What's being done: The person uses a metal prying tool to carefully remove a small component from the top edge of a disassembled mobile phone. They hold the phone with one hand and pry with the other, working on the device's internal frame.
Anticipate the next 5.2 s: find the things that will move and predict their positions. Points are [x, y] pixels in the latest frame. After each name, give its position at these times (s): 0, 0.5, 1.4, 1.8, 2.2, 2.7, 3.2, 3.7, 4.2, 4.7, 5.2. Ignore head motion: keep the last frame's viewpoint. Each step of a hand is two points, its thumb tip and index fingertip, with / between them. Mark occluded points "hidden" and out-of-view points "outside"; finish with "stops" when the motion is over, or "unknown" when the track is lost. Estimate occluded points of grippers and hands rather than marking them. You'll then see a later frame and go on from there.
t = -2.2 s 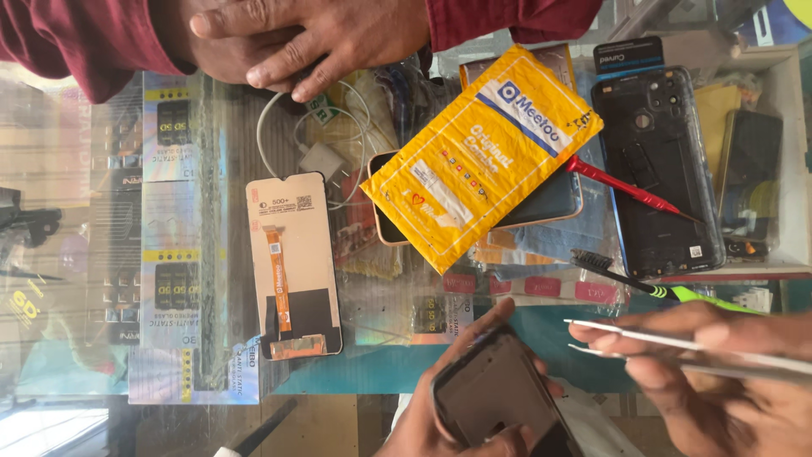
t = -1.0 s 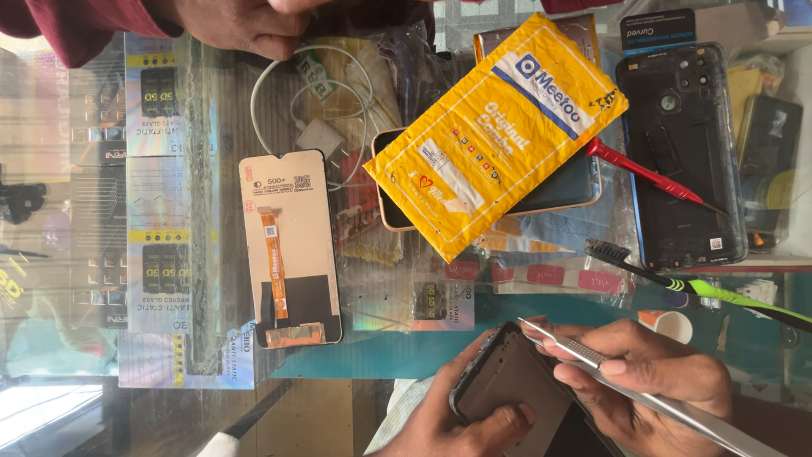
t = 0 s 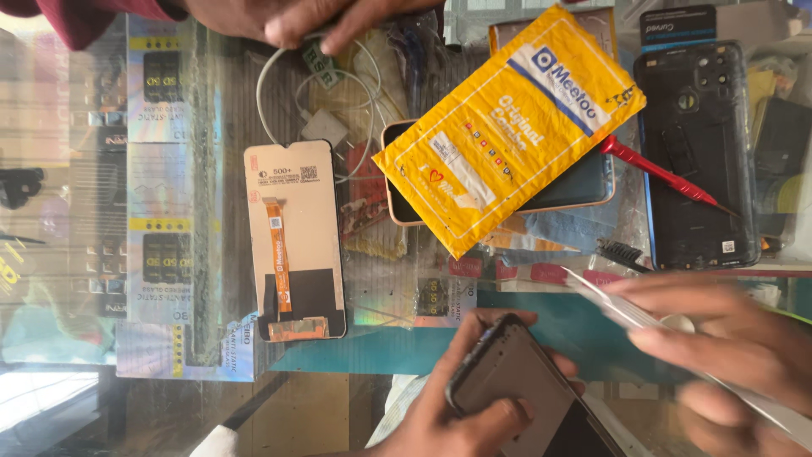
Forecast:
disassembled phone frame: [523, 394] [500, 387] [507, 374] [491, 375] [520, 396] [491, 409] [471, 413] [489, 411] [452, 428] [461, 432] [459, 428]
metal tweezers: [691, 355] [588, 362] [590, 295] [616, 314] [618, 309] [532, 342] hidden hidden hidden hidden [536, 377]
left hand: [519, 404]/[523, 321] [522, 424]/[494, 318] [476, 407]/[483, 400] [447, 392]/[466, 384] [473, 422]/[487, 418] [462, 440]/[464, 421] [430, 444]/[450, 440] [442, 409]/[455, 400] outside/[434, 440] [426, 455]/[434, 427] [411, 450]/[443, 441]
right hand: [664, 363]/[646, 339] [566, 405]/[569, 382] [626, 339]/[612, 319] [661, 331]/[691, 274] [697, 311]/[729, 239] [587, 401]/[538, 357] [565, 371]/[531, 325] [563, 406]/[540, 340] [543, 401]/[513, 357] [547, 395]/[513, 357] [539, 395]/[508, 373]

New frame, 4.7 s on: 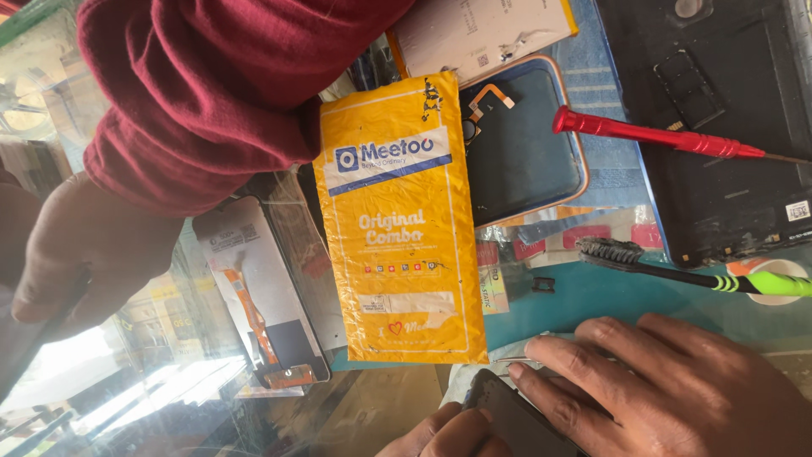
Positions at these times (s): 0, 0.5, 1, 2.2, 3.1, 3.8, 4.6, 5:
metal tweezers: hidden [569, 378] [571, 374] [585, 383] stops
left hand: [478, 449]/[485, 418] [456, 450]/[492, 436] [450, 444]/[486, 430] [439, 445]/[481, 442] [446, 440]/[482, 452] [490, 445]/[508, 424] [479, 436]/[500, 418] [481, 443]/[494, 428]
right hand: [577, 406]/[527, 367] [576, 398]/[533, 378] [571, 409]/[539, 379] [571, 413]/[530, 386] [576, 415]/[531, 383] [575, 422]/[567, 394] [572, 419]/[552, 392] [564, 418]/[530, 381]

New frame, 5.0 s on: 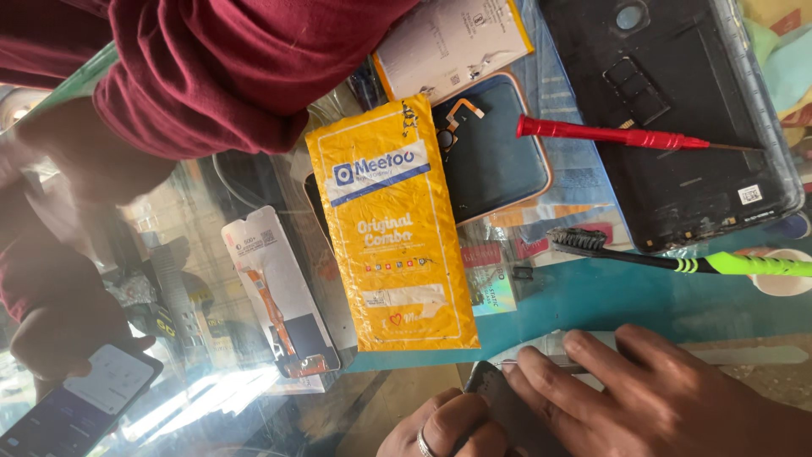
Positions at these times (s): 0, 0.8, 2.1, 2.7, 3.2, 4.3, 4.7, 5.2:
disassembled phone frame: [511, 413] [526, 414] [519, 414] [548, 395] [550, 398] [539, 369] [525, 386] [540, 403]
metal tweezers: [571, 368] hidden hidden [507, 313] [507, 313] [507, 313] [507, 313] [548, 307]
left hand: [488, 436]/[501, 421] [497, 424]/[495, 412] [491, 418]/[478, 417] [494, 399]/[515, 388] [483, 392]/[495, 397] [484, 390]/[487, 368] [488, 403]/[457, 389] [516, 424]/[541, 359]
right hand: [565, 409]/[531, 373] [573, 418]/[532, 367] [552, 405]/[521, 339] [534, 381]/[525, 351] [545, 371]/[551, 351] [599, 408]/[556, 358] [602, 405]/[558, 358] [588, 325]/[586, 298]

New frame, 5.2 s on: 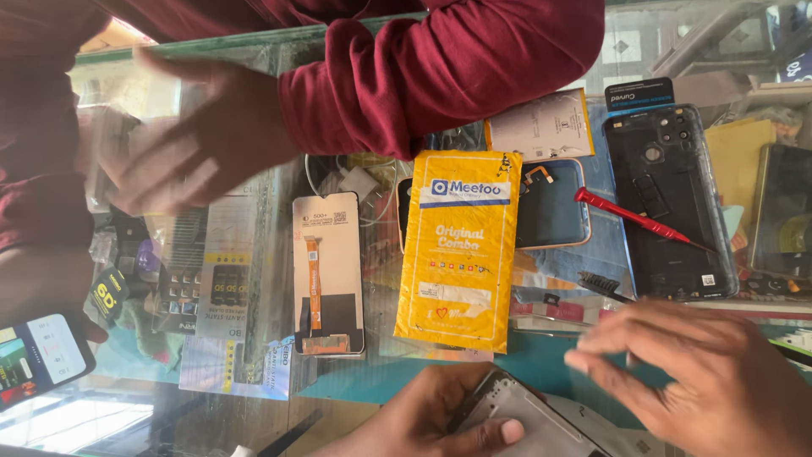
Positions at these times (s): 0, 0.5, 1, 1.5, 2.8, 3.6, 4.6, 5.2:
disassembled phone frame: [533, 421] [546, 431] [553, 432] [556, 430] [547, 436] [539, 433] stops
metal tweezers: [571, 328] [647, 316] [683, 312] [574, 352] [645, 409] [628, 419] [656, 424] [629, 437]
left hand: [515, 432]/[534, 389] [530, 435]/[550, 405] [534, 430]/[548, 400] [538, 426]/[545, 398] [546, 446]/[570, 407] [546, 452]/[568, 389] stops
right hand: [575, 368]/[577, 346] [669, 350]/[623, 316] [707, 302]/[691, 281] [643, 327]/[627, 300] [636, 403]/[613, 394] [624, 412]/[592, 403] [653, 419]/[615, 403] [645, 437]/[613, 421]

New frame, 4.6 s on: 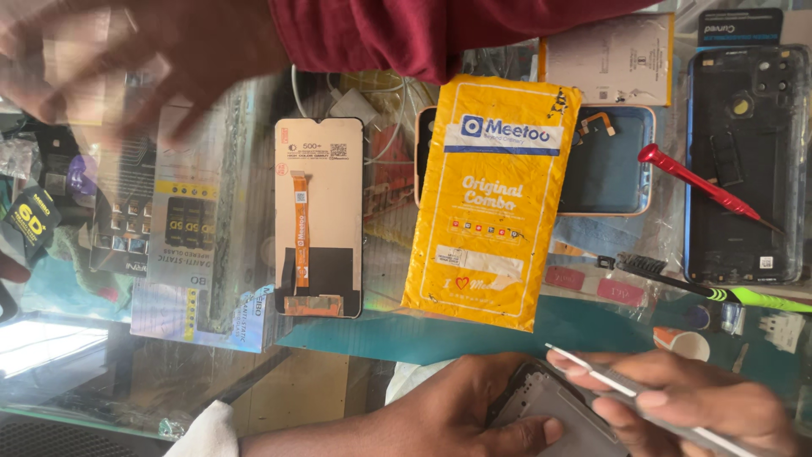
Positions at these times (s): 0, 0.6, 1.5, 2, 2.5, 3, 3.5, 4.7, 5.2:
disassembled phone frame: [548, 414] [546, 413] [542, 412] [544, 408] [548, 337] [551, 338] [548, 368] [547, 416] [547, 411]
metal tweezers: [653, 400] [623, 409] [616, 404] [618, 395] [566, 335] [571, 332] [587, 342] [636, 414] [629, 404]
left hand: [557, 432]/[581, 365] [556, 434]/[580, 364] [552, 433]/[579, 362] [552, 429]/[571, 370] [549, 373]/[561, 332] [557, 368]/[566, 328] [561, 394]/[574, 341] [553, 432]/[572, 371] [553, 425]/[570, 363]
right hand: [639, 388]/[601, 369] [630, 405]/[593, 384] [619, 403]/[587, 379] [629, 386]/[594, 373] outside/[43, 103] outside/[40, 78] [517, 291]/[474, 277] [633, 409]/[587, 389] [627, 398]/[589, 379]

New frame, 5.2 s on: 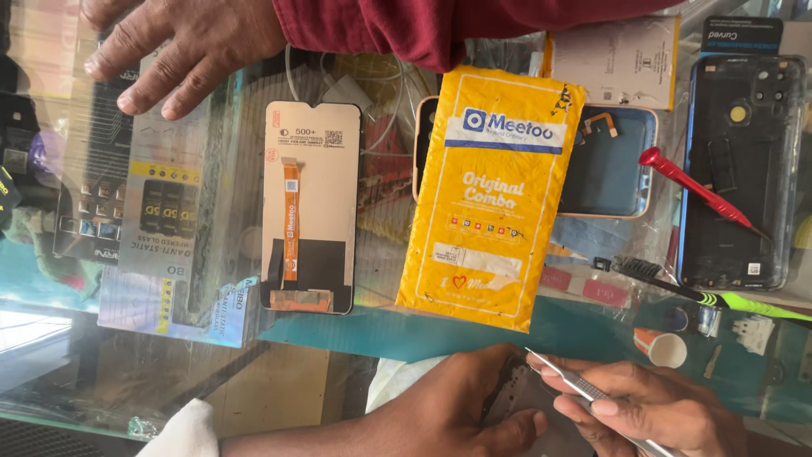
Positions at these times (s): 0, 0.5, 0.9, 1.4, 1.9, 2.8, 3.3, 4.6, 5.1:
disassembled phone frame: [533, 411] [533, 412] [532, 411] [531, 411] [550, 411] [542, 410] [544, 412] [537, 416] [544, 414]
metal tweezers: [606, 404] [606, 405] [605, 403] [601, 403] [688, 413] [579, 323] [579, 323] [582, 335] [741, 330]
green and black toothbrush: [713, 300] [713, 300] [713, 300] [713, 300] [713, 300] [652, 375] [677, 371] [694, 304] [694, 304]
left hand: [539, 426]/[556, 364] [538, 428]/[554, 367] [537, 427]/[554, 364] [536, 425]/[546, 371] [540, 427]/[561, 387] [539, 426]/[556, 381] [540, 430]/[561, 378] [548, 446]/[574, 409] [550, 438]/[574, 404]
right hand: [605, 398]/[569, 378] [607, 402]/[572, 384] [606, 401]/[567, 379] [598, 395]/[561, 373] [609, 372]/[617, 359] [619, 382]/[581, 348] [636, 392]/[590, 358] [622, 376]/[615, 329] [690, 340]/[699, 292]

